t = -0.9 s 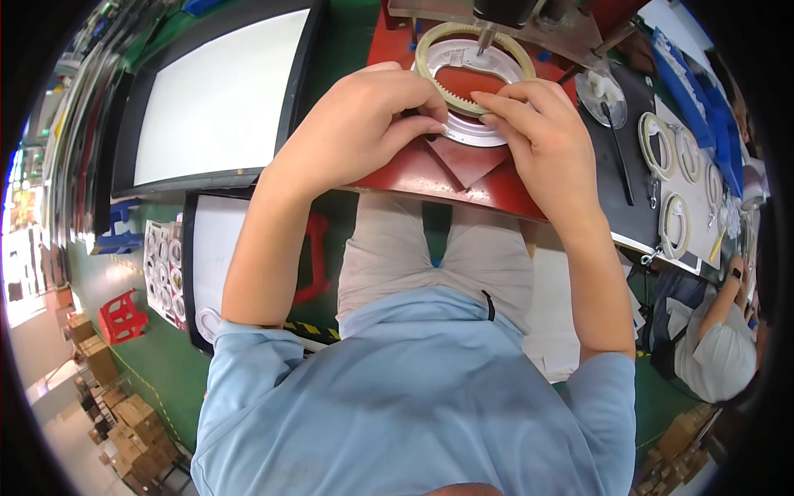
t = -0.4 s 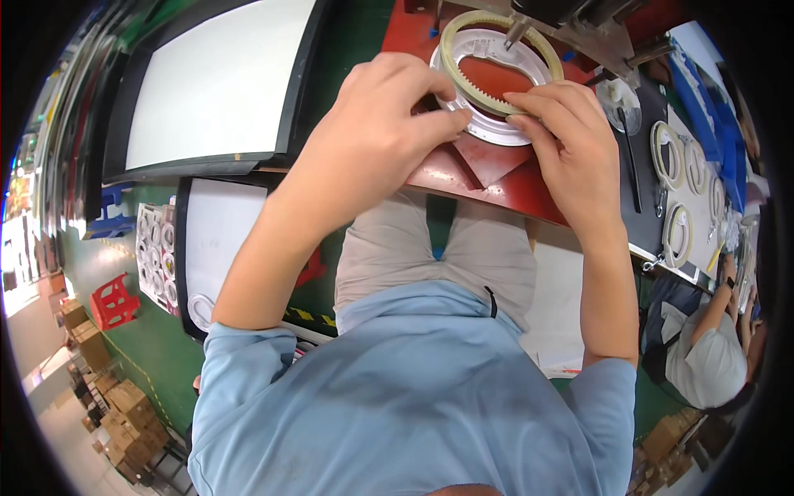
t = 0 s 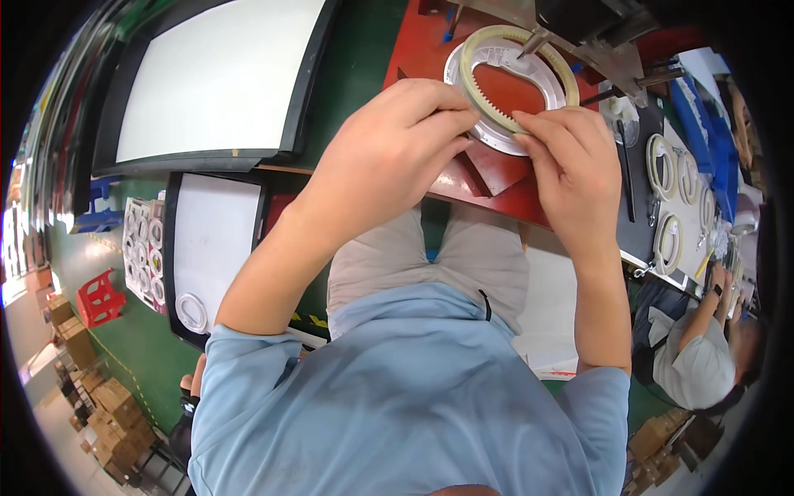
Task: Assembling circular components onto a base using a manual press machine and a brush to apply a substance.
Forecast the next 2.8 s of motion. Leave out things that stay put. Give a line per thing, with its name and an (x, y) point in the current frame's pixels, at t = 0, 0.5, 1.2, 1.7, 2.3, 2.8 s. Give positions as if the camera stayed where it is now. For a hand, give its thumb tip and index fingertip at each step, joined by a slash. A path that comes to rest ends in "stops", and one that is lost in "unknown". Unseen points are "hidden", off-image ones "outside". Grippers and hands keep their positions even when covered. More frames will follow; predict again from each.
cream toothed plastic ring: (517, 81) (513, 90) (512, 92) (499, 95) (486, 89) (466, 81)
silver-white circular base: (506, 94) (508, 94) (508, 96) (499, 99) (484, 89) (463, 83)
left hand: (456, 145)/(478, 116) (446, 135)/(455, 108) (464, 77)/(479, 57) (460, 83)/(470, 68) (444, 66)/(427, 39) (431, 60)/(427, 59)
right hand: (523, 139)/(524, 120) (499, 144)/(501, 125) (508, 150)/(506, 123) (508, 93)/(536, 59) unknown

